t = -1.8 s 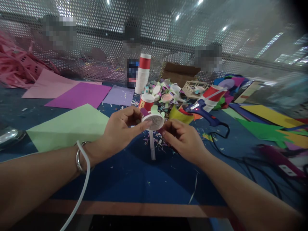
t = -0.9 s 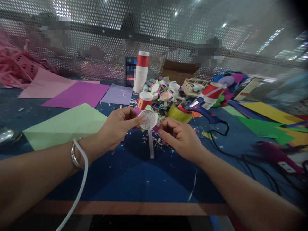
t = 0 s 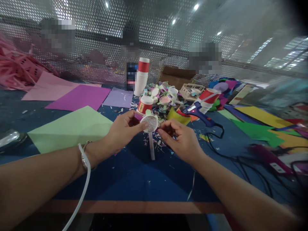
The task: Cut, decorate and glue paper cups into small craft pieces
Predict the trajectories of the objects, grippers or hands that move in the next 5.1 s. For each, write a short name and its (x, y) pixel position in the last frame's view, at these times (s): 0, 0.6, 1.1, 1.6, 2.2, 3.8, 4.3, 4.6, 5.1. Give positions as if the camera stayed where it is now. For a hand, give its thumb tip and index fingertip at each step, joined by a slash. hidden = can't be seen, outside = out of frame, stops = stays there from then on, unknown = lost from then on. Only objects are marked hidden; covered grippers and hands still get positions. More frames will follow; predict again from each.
round white cup-base craft piece with purple paper: (149, 123) (146, 123) (169, 84) hidden hidden hidden hidden hidden hidden
red and white paper cup with gold logo: (145, 105) (145, 105) (145, 105) (145, 105) (145, 108) hidden (148, 119) (154, 115) (158, 124)
left hand: (150, 123)/(145, 120) (151, 119)/(147, 120) (142, 112)/(138, 111) (144, 118)/(140, 112) (132, 114)/(133, 110) unknown
right hand: (159, 131)/(160, 131) (155, 134)/(151, 133) (172, 88)/(172, 88) (173, 87)/(171, 89) (165, 121)/(165, 122) (160, 130)/(160, 130) (162, 128)/(164, 128) (165, 125)/(170, 124) (162, 131)/(164, 118)

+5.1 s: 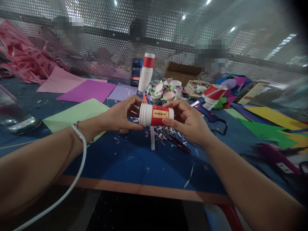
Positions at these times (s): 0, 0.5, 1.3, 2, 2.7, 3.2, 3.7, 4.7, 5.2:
red and white paper cup with gold logo: (159, 116) (158, 117) (162, 115) (163, 117) (169, 110) (174, 104) (165, 112) (157, 121) (152, 122)
red and white paper cup: hidden hidden (142, 114) (143, 114) (138, 103) (136, 99) (137, 97) (137, 94) (137, 94)
red and white paper cup: hidden hidden (145, 114) (146, 116) (155, 107) (159, 101) (150, 111) (131, 109) (128, 107)
left hand: (143, 129)/(146, 108) (136, 128)/(141, 110) (140, 125)/(141, 107) (141, 123)/(141, 110) unknown
right hand: (163, 121)/(165, 109) (161, 123)/(164, 111) (168, 116)/(166, 108) (165, 118)/(166, 111) (172, 109)/(174, 104) (177, 104)/(181, 100) (167, 115)/(171, 107) (160, 124)/(162, 112) (162, 122)/(163, 109)

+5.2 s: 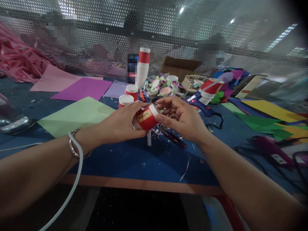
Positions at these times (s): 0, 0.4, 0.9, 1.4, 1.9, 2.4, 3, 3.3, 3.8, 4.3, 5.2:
red and white paper cup with gold logo: (146, 118) (141, 109) (149, 106) (149, 106) (149, 105) (151, 110) (152, 103) (152, 101) (157, 101) (156, 103) (154, 95)
dark red-handled scissors: (175, 139) (175, 139) (172, 134) (170, 130) (165, 114) (151, 116) (148, 113) (147, 113) (148, 115) (158, 112) (150, 111)
left hand: (147, 130)/(150, 107) (146, 119)/(140, 102) (149, 121)/(145, 96) (140, 98)/(145, 96) (146, 107)/(148, 98) (154, 117)/(156, 109) (152, 113)/(153, 107) (153, 113)/(153, 106) (154, 112)/(159, 105) (151, 108)/(147, 98) (151, 107)/(142, 92)
right hand: (156, 118)/(158, 104) (164, 134)/(167, 135) (168, 135)/(170, 136) (168, 122)/(171, 124) (172, 107)/(174, 110) (158, 115)/(160, 116) (155, 114)/(155, 114) (155, 114)/(157, 117) (158, 109)/(161, 116) (163, 104)/(167, 107) (159, 104)/(159, 118)

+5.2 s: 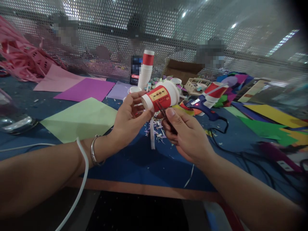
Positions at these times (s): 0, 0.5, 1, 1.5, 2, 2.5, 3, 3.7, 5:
red and white paper cup with gold logo: (161, 98) (159, 97) (158, 97) (158, 98) (164, 101) (163, 102) (163, 103) (163, 102) (167, 101)
left hand: (157, 110)/(148, 95) (158, 110)/(146, 95) (158, 114)/(145, 96) (156, 115)/(147, 98) (158, 118)/(154, 100) (159, 122)/(149, 106) (160, 120)/(148, 107) (158, 110)/(158, 107) (159, 117)/(157, 97)
right hand: (167, 108)/(166, 121) (166, 109)/(163, 122) (165, 110)/(161, 123) (164, 110)/(161, 125) (168, 106)/(162, 123) (166, 108)/(162, 125) (164, 111)/(163, 125) (163, 111)/(162, 125) (166, 114)/(166, 129)

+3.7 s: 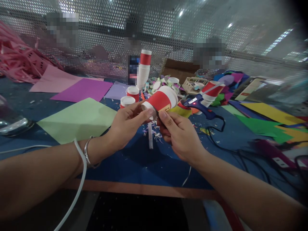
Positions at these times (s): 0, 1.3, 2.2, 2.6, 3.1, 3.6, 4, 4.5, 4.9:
red and white paper cup with gold logo: (160, 101) (163, 100) (162, 99) (159, 97) (158, 95) (162, 101) stops
left hand: (155, 109)/(155, 107) (156, 116)/(153, 97) (153, 111)/(143, 100) (151, 107)/(140, 101) (152, 111)/(140, 99) (154, 120)/(146, 108) (155, 111)/(146, 103) (158, 113)/(147, 107) (158, 117)/(147, 108)

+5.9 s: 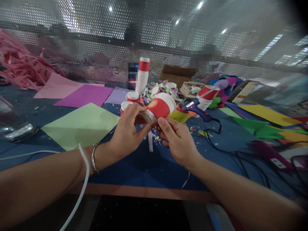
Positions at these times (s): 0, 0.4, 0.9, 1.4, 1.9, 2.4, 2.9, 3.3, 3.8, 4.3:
left hand: (155, 125)/(149, 114) (155, 125)/(149, 113) (156, 118)/(148, 111) (157, 121)/(149, 108) (157, 120)/(148, 110) (157, 121)/(147, 111) (157, 121)/(147, 110) (156, 125)/(150, 110) (155, 116)/(146, 111) (157, 122)/(149, 113)

